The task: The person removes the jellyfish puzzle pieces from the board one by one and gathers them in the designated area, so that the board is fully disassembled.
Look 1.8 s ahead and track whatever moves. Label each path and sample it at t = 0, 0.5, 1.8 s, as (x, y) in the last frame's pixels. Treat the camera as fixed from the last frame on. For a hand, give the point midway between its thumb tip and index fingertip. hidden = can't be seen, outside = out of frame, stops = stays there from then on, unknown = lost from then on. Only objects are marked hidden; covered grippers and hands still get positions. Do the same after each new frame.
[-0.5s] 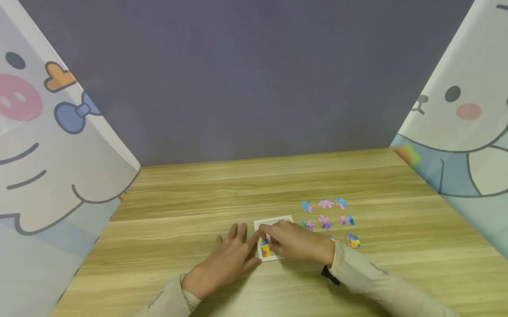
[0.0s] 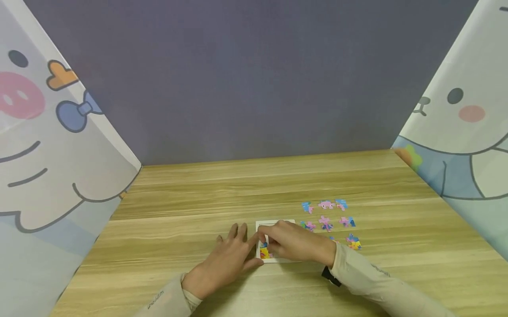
yellow and blue puzzle piece: (265, 251) (266, 249) (299, 233)
right hand: (265, 249) (267, 248) (302, 231)

